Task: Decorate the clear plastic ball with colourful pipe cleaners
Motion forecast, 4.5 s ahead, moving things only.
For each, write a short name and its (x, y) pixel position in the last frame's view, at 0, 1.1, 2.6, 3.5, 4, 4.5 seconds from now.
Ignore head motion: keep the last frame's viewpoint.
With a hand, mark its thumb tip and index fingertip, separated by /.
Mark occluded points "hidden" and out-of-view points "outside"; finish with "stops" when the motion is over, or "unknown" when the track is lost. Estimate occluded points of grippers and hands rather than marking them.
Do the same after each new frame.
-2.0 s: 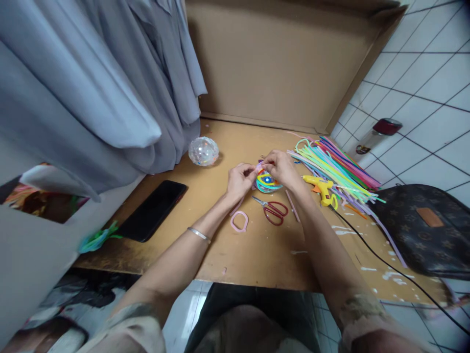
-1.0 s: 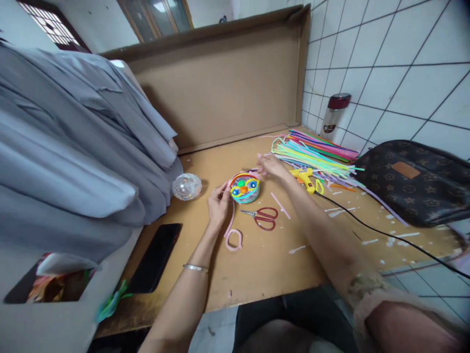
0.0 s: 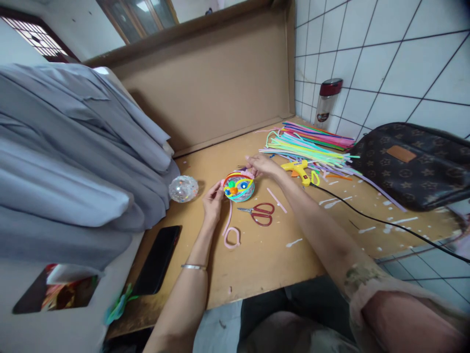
right hand: (243, 157)/(246, 170) (233, 165)/(234, 171) (239, 172)/(239, 173) (238, 171)/(237, 172) (241, 167)/(241, 168) (241, 166)/(242, 167)

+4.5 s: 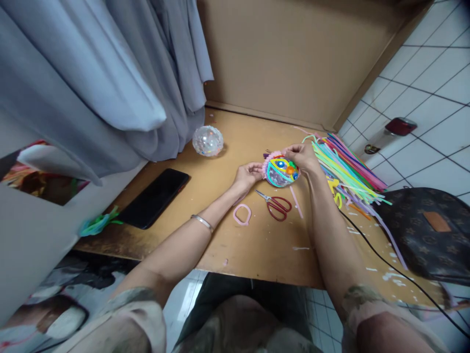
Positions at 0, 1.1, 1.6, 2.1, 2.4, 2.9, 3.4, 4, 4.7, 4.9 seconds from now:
left hand: (269, 176)/(264, 169) (268, 169)/(263, 166) (267, 168)/(265, 157) (264, 168)/(261, 157) (261, 169)/(258, 158) (262, 169)/(256, 159) (260, 173)/(255, 166) (264, 173)/(258, 173) stops
right hand: (281, 153)/(281, 155) (279, 154)/(278, 156) (271, 158)/(270, 161) (296, 169)/(293, 171) (286, 180)/(290, 180) (284, 181)/(292, 181) (286, 181)/(295, 180) stops

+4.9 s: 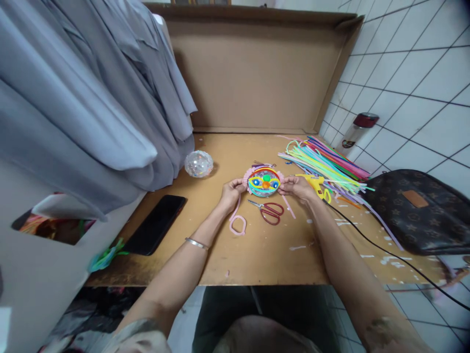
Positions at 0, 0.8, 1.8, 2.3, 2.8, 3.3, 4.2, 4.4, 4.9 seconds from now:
plastic ball decorated with a colourful face: (264, 181) (264, 181) (264, 181) (264, 183) (257, 188) stops
crimped pink pipe cleaner: (263, 167) (261, 170) (261, 170) (257, 172) (250, 172) (254, 173) stops
right hand: (276, 188)/(282, 185) (275, 189)/(280, 185) (278, 187)/(280, 184) (271, 174)/(267, 169) (265, 184)/(261, 175) (266, 182)/(260, 169) (258, 174)/(255, 174) (259, 172)/(256, 173) (262, 171)/(258, 171)

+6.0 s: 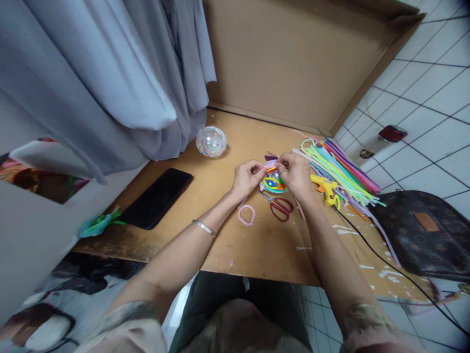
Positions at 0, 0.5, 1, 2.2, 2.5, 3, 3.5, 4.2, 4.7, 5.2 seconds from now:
crimped pink pipe cleaner: (270, 166) (274, 171) (267, 185) (288, 194) (287, 192) (298, 167) (289, 170) stops
left hand: (267, 169)/(264, 174) (270, 175)/(267, 180) (267, 172)/(266, 175) (271, 179)/(264, 160) (273, 183)/(271, 162) (273, 189)/(271, 166) (275, 188)/(272, 166) stops
right hand: (278, 165)/(274, 167) (282, 169)/(278, 173) (288, 173)/(278, 154) (299, 173)/(294, 173) (282, 192)/(283, 195) (296, 168)/(295, 171) (293, 173)/(289, 174) stops

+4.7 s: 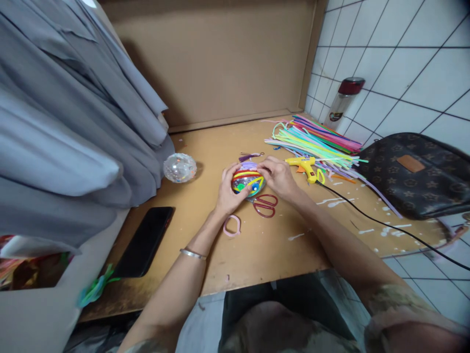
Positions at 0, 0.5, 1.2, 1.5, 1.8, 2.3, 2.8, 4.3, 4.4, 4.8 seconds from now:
crimped pink pipe cleaner: (251, 168) (253, 166) (256, 168) (252, 167) (256, 165) (257, 165) (262, 162) (255, 165) stops
left hand: (252, 186)/(242, 167) (251, 186)/(241, 166) (254, 184)/(253, 163) (251, 178)/(255, 168) (248, 176)/(252, 166) (248, 176)/(254, 166) (249, 177)/(238, 154) (250, 178)/(241, 157) stops

